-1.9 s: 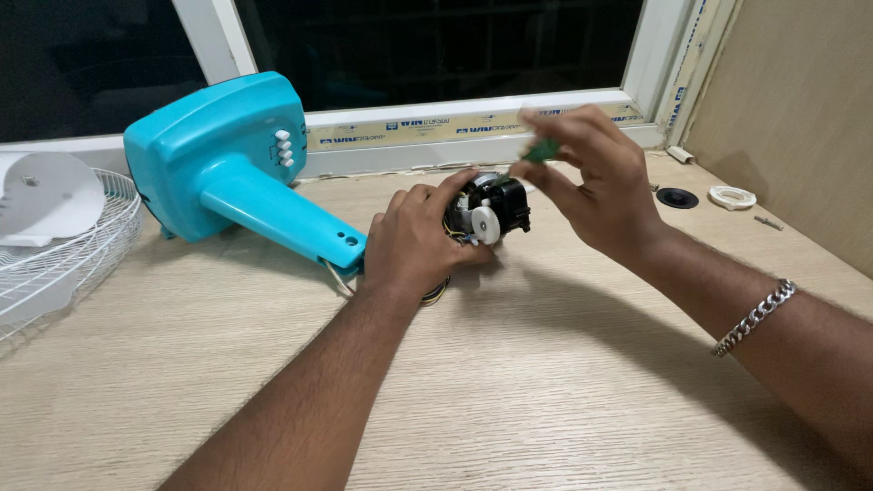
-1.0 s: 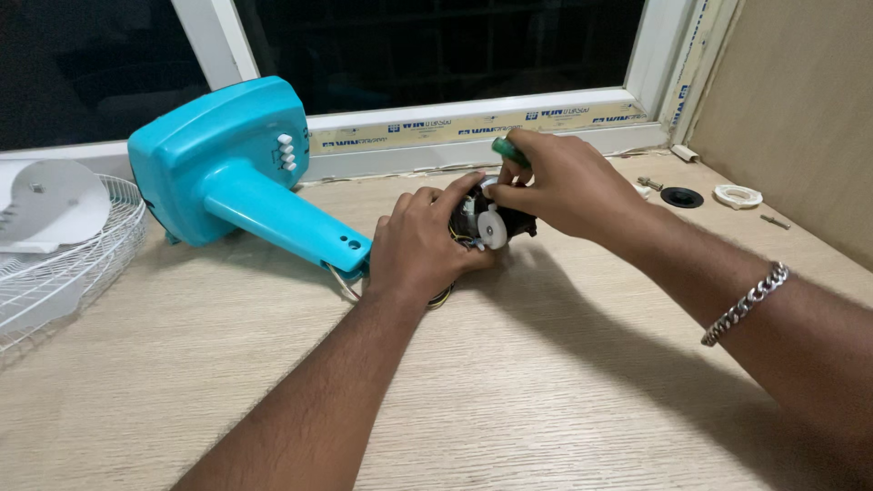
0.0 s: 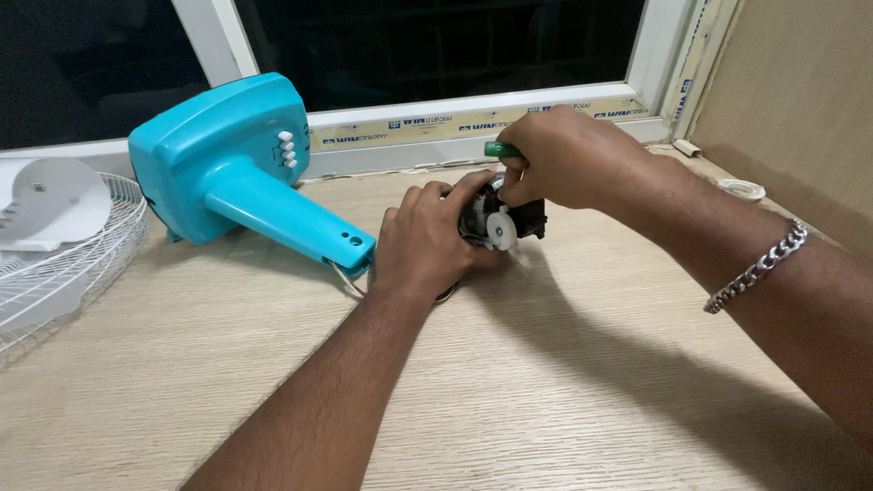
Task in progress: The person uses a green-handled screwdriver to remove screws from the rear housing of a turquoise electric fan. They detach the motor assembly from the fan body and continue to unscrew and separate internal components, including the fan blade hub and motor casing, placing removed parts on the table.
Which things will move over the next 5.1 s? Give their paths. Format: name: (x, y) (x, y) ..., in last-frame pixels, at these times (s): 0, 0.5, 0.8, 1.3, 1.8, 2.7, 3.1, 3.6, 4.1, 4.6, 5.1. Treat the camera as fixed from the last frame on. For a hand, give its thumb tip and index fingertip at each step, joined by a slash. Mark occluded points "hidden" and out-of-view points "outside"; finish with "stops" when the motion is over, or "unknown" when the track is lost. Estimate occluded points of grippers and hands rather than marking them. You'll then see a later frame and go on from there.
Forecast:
green-handled screwdriver: (506, 151) (515, 143) (557, 102) (550, 161) (538, 177) (528, 179) (531, 174) (527, 179) (644, 156) (650, 150) (653, 102)
left hand: (502, 268)/(486, 177) (506, 255)/(481, 174) (511, 265)/(483, 176) (511, 271)/(499, 179) (514, 273)/(506, 180) (512, 271)/(497, 186) (513, 272)/(499, 184) (511, 272)/(501, 180) (520, 277)/(496, 181) (504, 276)/(496, 182) (515, 253)/(485, 175)
right hand: (512, 200)/(528, 184) (511, 190)/(534, 178) (515, 120)/(536, 147) (517, 206)/(526, 188) (533, 213)/(534, 187) (528, 207)/(530, 184) (527, 210)/(534, 183) (521, 208)/(529, 181) (624, 179)/(632, 175) (630, 166)/(637, 167) (646, 82)/(624, 100)

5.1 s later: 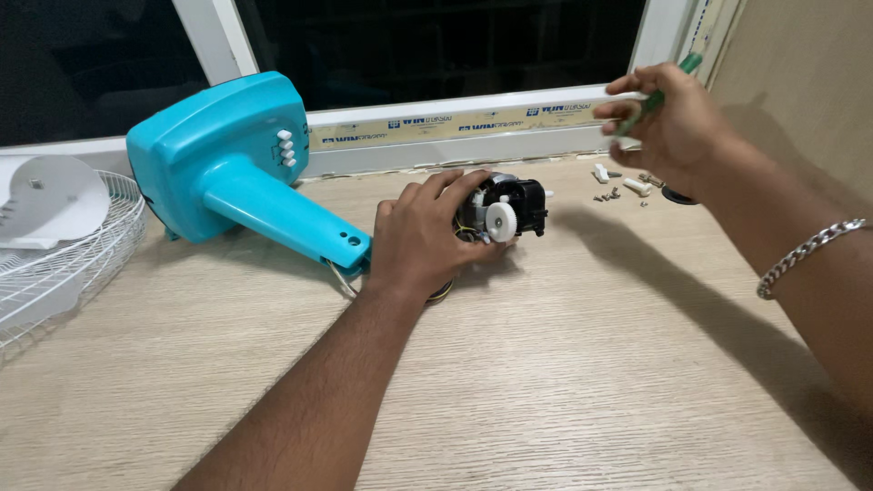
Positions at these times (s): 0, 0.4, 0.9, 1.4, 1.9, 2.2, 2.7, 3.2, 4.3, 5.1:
green-handled screwdriver: (652, 101) (601, 143) (583, 186) (571, 197) (551, 211) (529, 208) (530, 206) (529, 208) (531, 209) (524, 214)
fan motor assembly with black gearbox: (501, 209) (503, 208) (499, 209) (486, 209) (491, 205) (487, 203) (477, 203) stops
left hand: (513, 254)/(482, 176) (506, 249)/(502, 178) (513, 267)/(497, 179) (496, 256)/(484, 179) (494, 259)/(467, 166) (490, 258)/(480, 171) (476, 229)/(466, 170) (475, 220)/(461, 171) (477, 220)/(462, 174) (464, 233)/(462, 184)
right hand: (645, 81)/(622, 99) (572, 129)/(560, 160) (551, 185)/(544, 197) (535, 204)/(532, 201) (512, 214)/(523, 212) (497, 210)/(499, 211) (518, 199)/(523, 201) (523, 199)/(524, 204) (524, 197)/(525, 205) (507, 227)/(497, 217)

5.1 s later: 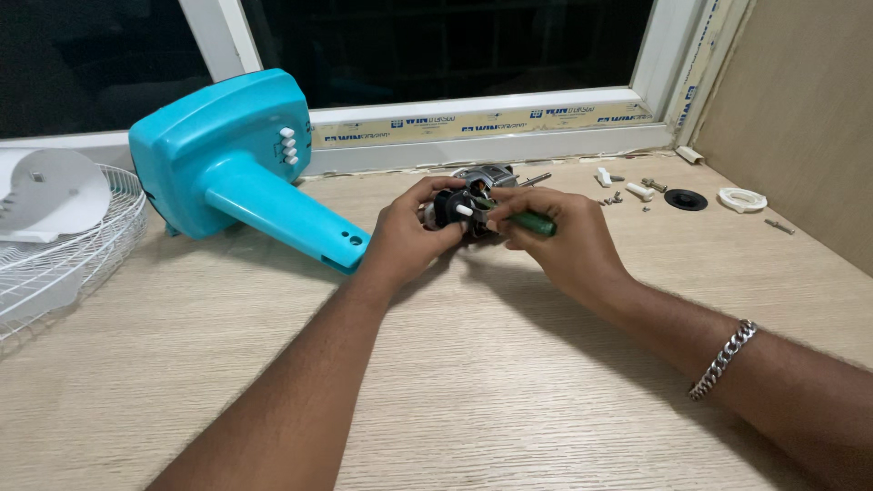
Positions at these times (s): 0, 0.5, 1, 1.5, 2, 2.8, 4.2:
green-handled screwdriver: (521, 215) (527, 212) (539, 220) (516, 240) (518, 235) (521, 217) (492, 226)
left hand: (462, 232)/(460, 184) (465, 250)/(464, 187) (469, 242)/(468, 178) (473, 244)/(469, 180) (473, 245)/(471, 181) (473, 248)/(464, 182) (472, 240)/(465, 177)
right hand: (504, 227)/(495, 217) (507, 215)/(507, 206) (527, 211)/(533, 224) (499, 245)/(511, 238) (503, 236)/(513, 234) (506, 226)/(507, 214) (500, 244)/(485, 208)

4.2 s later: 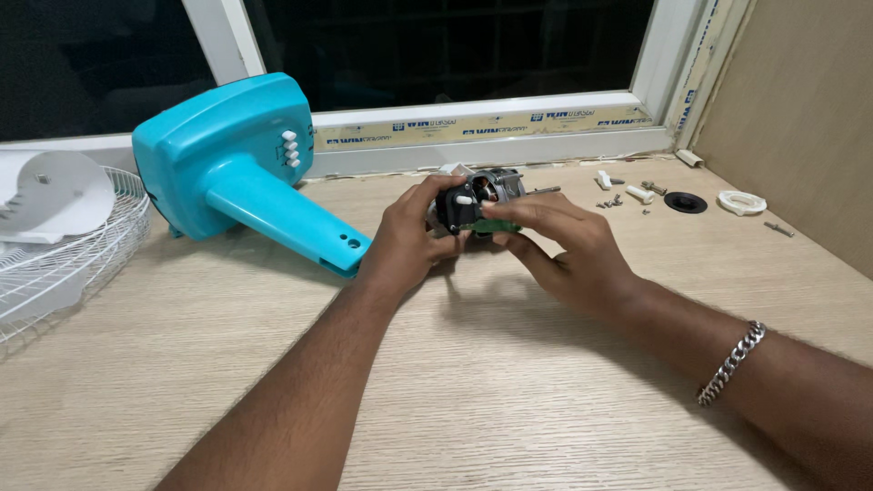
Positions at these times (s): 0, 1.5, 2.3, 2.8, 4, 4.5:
green-handled screwdriver: (491, 226) (486, 226) (497, 214) (488, 214) (494, 208) (492, 199)
left hand: (472, 241)/(465, 178) (472, 244)/(463, 180) (477, 242)/(469, 172) (457, 228)/(447, 175) (422, 202)/(439, 173) (443, 194)/(444, 177)
right hand: (500, 244)/(484, 209) (500, 250)/(487, 219) (507, 229)/(497, 194) (503, 239)/(491, 209) (507, 223)/(496, 187) (511, 217)/(495, 180)

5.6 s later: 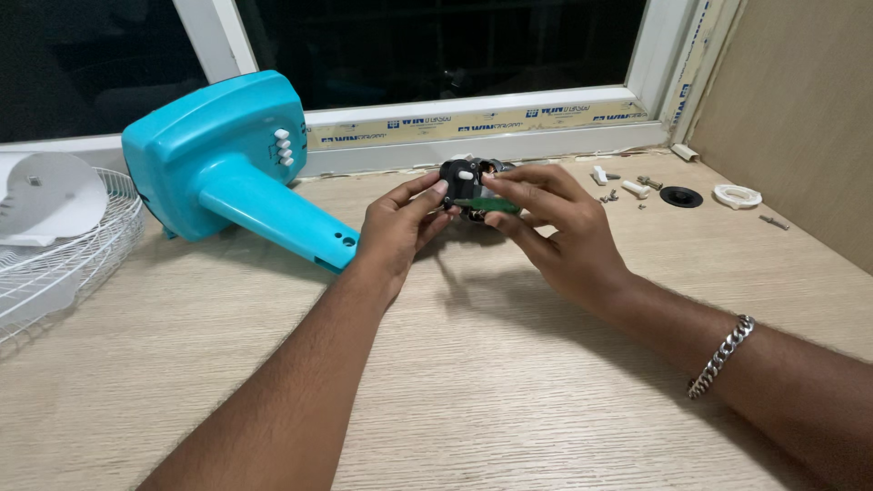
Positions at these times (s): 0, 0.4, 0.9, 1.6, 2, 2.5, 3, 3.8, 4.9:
green-handled screwdriver: (490, 205) (490, 200) (481, 207) (503, 207) (514, 206) (508, 209) (525, 202) (686, 191) (613, 151)
small metal screw: hidden hidden hidden (455, 207) (463, 209) (467, 212) (490, 208) (661, 205) hidden
left hand: (439, 191)/(442, 178) (438, 185)/(445, 181) (443, 187)/(442, 181) (445, 191)/(442, 185) (448, 195)/(448, 185) (449, 189)/(454, 192) (447, 190)/(452, 199) (443, 186)/(432, 206) (482, 230)/(459, 190)
right hand: (496, 222)/(483, 182) (498, 223)/(488, 185) (493, 219)/(475, 196) (543, 169)/(519, 182) (475, 218)/(479, 208) (474, 219)/(479, 212) (500, 213)/(497, 200) (664, 209)/(670, 203) (598, 151)/(595, 156)

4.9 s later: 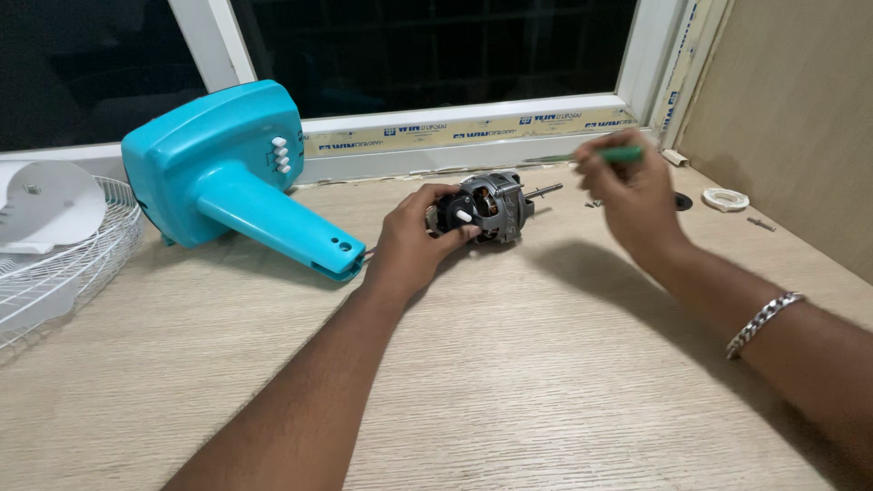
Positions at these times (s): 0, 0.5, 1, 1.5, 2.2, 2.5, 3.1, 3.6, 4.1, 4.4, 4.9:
green-handled screwdriver: (604, 155) (533, 217) (531, 218) (528, 213) (516, 199) (495, 200) (516, 198) (523, 211) (511, 209) (530, 191) (519, 199)
left hand: (478, 234)/(455, 195) (468, 229)/(454, 197) (468, 230)/(454, 197) (464, 231)/(450, 200) (442, 224)/(458, 195) (435, 253)/(456, 193) (449, 250)/(458, 193) stops
right hand: (589, 156)/(587, 161) (516, 216)/(529, 214) (514, 219)/(530, 215) (510, 218)/(519, 208) (515, 215)/(511, 190) (518, 218)/(509, 210) (517, 213)/(517, 190) (505, 220)/(502, 196) (501, 219)/(505, 197) (520, 199)/(524, 177) (513, 211)/(512, 196)

